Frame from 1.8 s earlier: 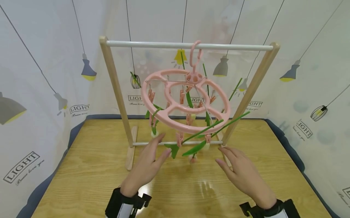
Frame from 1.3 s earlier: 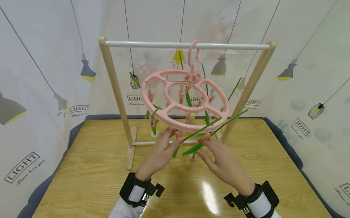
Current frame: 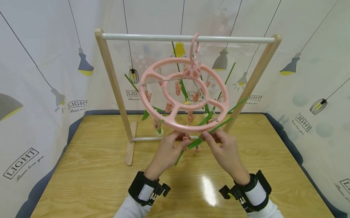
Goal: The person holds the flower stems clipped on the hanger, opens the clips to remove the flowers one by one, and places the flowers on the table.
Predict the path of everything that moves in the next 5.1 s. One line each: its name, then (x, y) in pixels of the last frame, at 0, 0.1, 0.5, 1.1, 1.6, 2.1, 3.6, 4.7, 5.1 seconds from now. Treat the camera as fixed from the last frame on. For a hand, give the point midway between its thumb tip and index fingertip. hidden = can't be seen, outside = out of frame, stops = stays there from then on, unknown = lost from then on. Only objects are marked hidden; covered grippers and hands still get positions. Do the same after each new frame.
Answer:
pale pink tulip: (203, 136) (202, 136) (203, 135) (204, 135) (213, 133) (229, 134) (261, 133) (263, 138) (262, 142)
left hand: (191, 138) (191, 137) (191, 137) (189, 136) (184, 135) (181, 134) (170, 131) stops
right hand: (202, 134) (201, 135) (199, 135) (201, 134) (212, 131) (230, 126) (260, 119) (259, 120) (257, 126)

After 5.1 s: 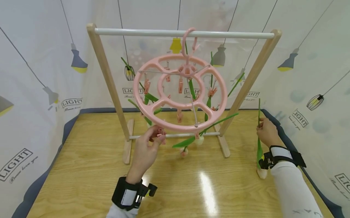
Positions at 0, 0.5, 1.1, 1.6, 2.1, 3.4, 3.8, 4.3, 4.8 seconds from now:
pale pink tulip: (259, 139) (258, 146) (254, 148) (250, 145) (249, 145) (252, 154) stops
pink tulip: (203, 131) (203, 131) (203, 131) (203, 131) (203, 131) (203, 131) (203, 131) (203, 131) (196, 132)
left hand: (167, 130) (167, 128) (167, 127) (168, 128) (168, 127) (165, 126) (161, 123) (159, 121) (158, 122)
right hand: (255, 123) (253, 132) (249, 136) (245, 140) (244, 140) (244, 125) (228, 127) (214, 128) (204, 131)

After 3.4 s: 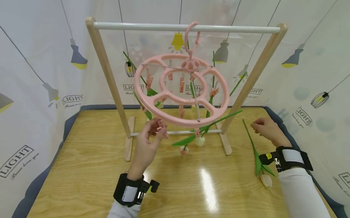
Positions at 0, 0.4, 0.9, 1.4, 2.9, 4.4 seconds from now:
pink tulip: (204, 128) (204, 128) (204, 128) (199, 130) (191, 134) (191, 134)
left hand: (166, 123) (163, 121) (160, 119) (160, 119) (187, 126) (184, 134)
right hand: (247, 123) (230, 125) (216, 126) (206, 129) (195, 132) (195, 132)

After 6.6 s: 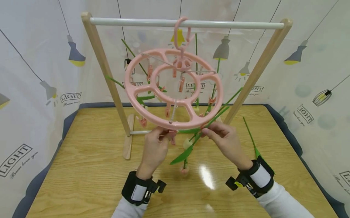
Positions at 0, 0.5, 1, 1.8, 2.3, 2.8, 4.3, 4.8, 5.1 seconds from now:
pink tulip: (199, 136) (214, 134) (232, 126) (254, 122) (259, 121) (262, 125) (257, 129) (254, 136) (254, 137)
left hand: (176, 129) (172, 128) (171, 129) (171, 130) stops
right hand: (202, 130) (216, 121) (234, 113) (257, 104) (261, 103) (261, 107) (252, 111) (249, 119) (249, 121)

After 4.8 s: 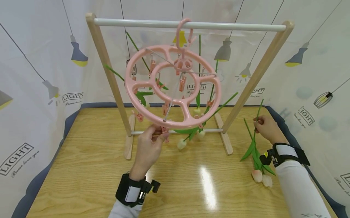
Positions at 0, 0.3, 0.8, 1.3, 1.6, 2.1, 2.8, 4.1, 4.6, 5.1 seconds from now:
pink tulip: (255, 137) (254, 137) (252, 141) (251, 145) (251, 147) (251, 149) (253, 151) (256, 152) (254, 148) (254, 148)
right hand: (250, 120) (250, 122) (249, 125) (248, 130) (248, 133) (247, 136) (248, 138) (251, 137) (250, 138) (234, 138)

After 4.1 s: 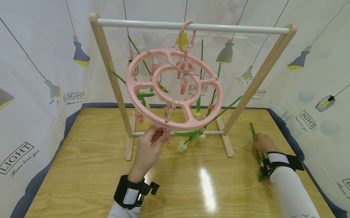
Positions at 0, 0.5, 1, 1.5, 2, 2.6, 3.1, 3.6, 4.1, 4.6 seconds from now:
white tulip: (207, 125) (207, 125) (207, 125) (207, 125) (203, 130) (205, 132) (203, 135) (196, 138) (190, 137) (189, 139)
left hand: (170, 130) (170, 131) (168, 129) (166, 129) (166, 129) (179, 136) (192, 132) (190, 133) (182, 135) (181, 135)
right hand: (252, 140) (251, 141) (234, 140) (216, 131) (202, 134) (203, 134) (198, 135) (195, 138) (195, 136) (192, 139)

